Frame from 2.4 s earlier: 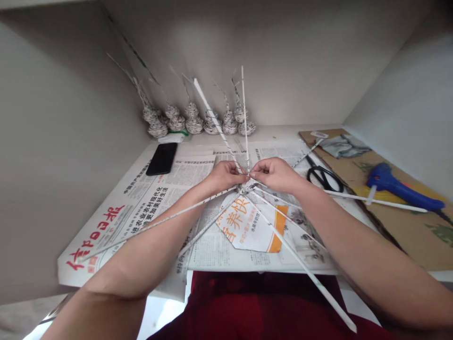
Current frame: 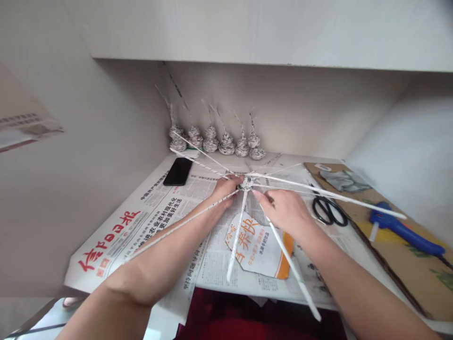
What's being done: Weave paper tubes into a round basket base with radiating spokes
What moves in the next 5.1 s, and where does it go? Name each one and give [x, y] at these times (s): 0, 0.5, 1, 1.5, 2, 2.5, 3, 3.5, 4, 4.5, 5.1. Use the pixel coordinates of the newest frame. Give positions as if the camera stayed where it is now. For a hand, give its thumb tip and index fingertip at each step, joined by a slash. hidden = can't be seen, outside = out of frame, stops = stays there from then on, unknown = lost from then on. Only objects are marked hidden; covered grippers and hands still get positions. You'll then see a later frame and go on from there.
woven paper base with radiating tube spokes: [247, 183] [256, 191] [259, 197] stops
left hand: [246, 177]/[240, 180] [257, 185]/[250, 187] [263, 187]/[255, 189] [263, 191]/[257, 188] [259, 191]/[256, 189] [260, 194]/[258, 190] [256, 193]/[256, 191] [258, 192]/[257, 190] [259, 191]/[257, 189] [261, 189]/[255, 188] [260, 188]/[253, 187]
right hand: [257, 193]/[266, 207] [265, 181]/[268, 177] [260, 188]/[264, 193] stops

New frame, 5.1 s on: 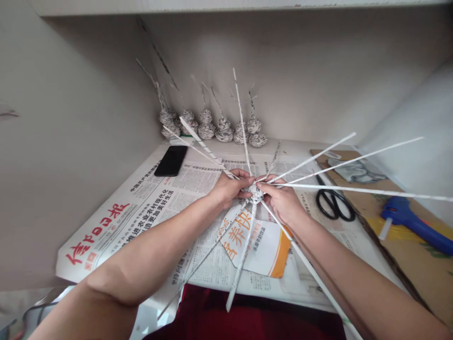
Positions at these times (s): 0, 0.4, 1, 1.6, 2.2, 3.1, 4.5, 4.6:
woven paper base with radiating tube spokes: [256, 193] [256, 192] [268, 186] [257, 197] stops
left hand: [257, 179]/[250, 178] [257, 178]/[250, 177] [252, 178]/[252, 175] [263, 191]/[258, 185] [263, 185]/[256, 184] [259, 183]/[253, 182] [255, 188]/[257, 184] [255, 188]/[256, 184]
right hand: [257, 182]/[260, 182] [257, 181]/[258, 182] [269, 175]/[270, 176] [260, 185]/[259, 182] [267, 175]/[272, 177] [255, 184]/[258, 183] [260, 179]/[261, 185] [260, 179]/[259, 185]

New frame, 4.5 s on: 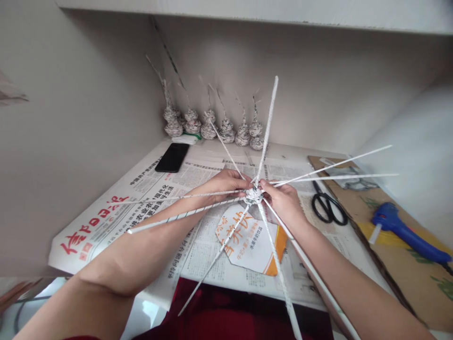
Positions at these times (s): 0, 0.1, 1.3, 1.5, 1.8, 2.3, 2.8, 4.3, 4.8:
right hand: [260, 179]/[260, 186] [260, 179]/[258, 185] [255, 185]/[255, 184] [254, 186]/[255, 186] [255, 184]/[256, 188] [257, 182]/[257, 188] [257, 182]/[257, 191] [257, 189]/[257, 191] [255, 187]/[257, 189]

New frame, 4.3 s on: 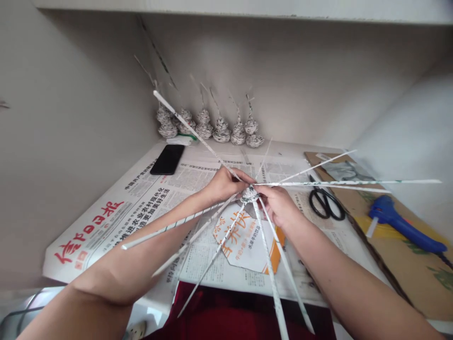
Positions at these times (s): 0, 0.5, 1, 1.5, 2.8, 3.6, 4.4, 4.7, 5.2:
woven paper base with radiating tube spokes: [250, 195] [249, 193] [249, 195] [251, 195] [245, 184] [250, 174] [256, 184] [252, 178] [257, 185]
left hand: [249, 186]/[255, 183] [250, 186]/[252, 176] [251, 187]/[250, 185] [256, 185]/[252, 184] [246, 176]/[242, 174] [245, 168]/[242, 167] [253, 176]/[246, 175] [248, 172]/[244, 171] [254, 178]/[248, 177]
right hand: [253, 187]/[254, 189] [251, 186]/[253, 187] [252, 185]/[252, 187] [253, 183]/[255, 186] [255, 179]/[254, 174] [251, 189]/[251, 176] [265, 171]/[259, 177] [261, 181]/[251, 174] [258, 176]/[257, 174]

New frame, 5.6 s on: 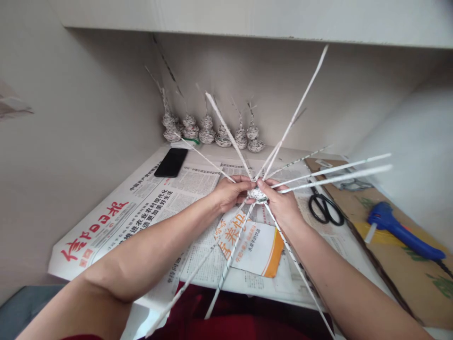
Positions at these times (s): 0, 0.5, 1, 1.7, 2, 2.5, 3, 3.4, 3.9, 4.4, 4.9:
left hand: [257, 184]/[252, 183] [257, 198]/[258, 185] [259, 187]/[250, 185] [258, 190]/[252, 186] [253, 184]/[249, 182] [251, 188]/[251, 186] [252, 185]/[250, 184] [252, 187]/[250, 182] [253, 188]/[252, 187] [259, 186]/[252, 182] [259, 186]/[258, 180]
right hand: [259, 181]/[258, 183] [262, 179]/[263, 184] [256, 184]/[258, 190] [255, 185]/[255, 188] [256, 184]/[256, 185] [254, 184]/[255, 186] [254, 184]/[256, 186] [254, 185]/[255, 186] [252, 185]/[256, 186] [257, 181]/[260, 189] [257, 182]/[261, 191]

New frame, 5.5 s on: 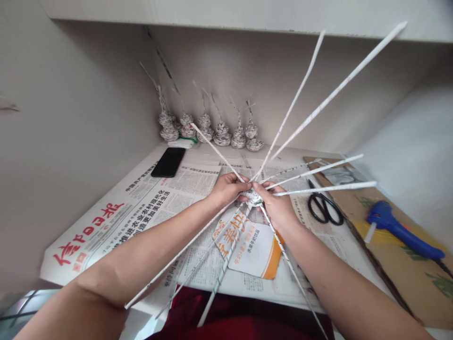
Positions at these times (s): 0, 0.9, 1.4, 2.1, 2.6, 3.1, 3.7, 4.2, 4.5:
woven paper base with radiating tube spokes: [254, 197] [252, 200] [253, 199] [253, 196] [250, 194] [251, 197] [251, 194] [249, 192] [248, 191]
right hand: [255, 182]/[259, 190] [252, 185]/[255, 192] [251, 187]/[253, 187] [256, 187]/[259, 188] [253, 186]/[256, 184] [253, 187]/[258, 185] [256, 181]/[260, 184] [264, 176]/[264, 178] [255, 183]/[256, 177]

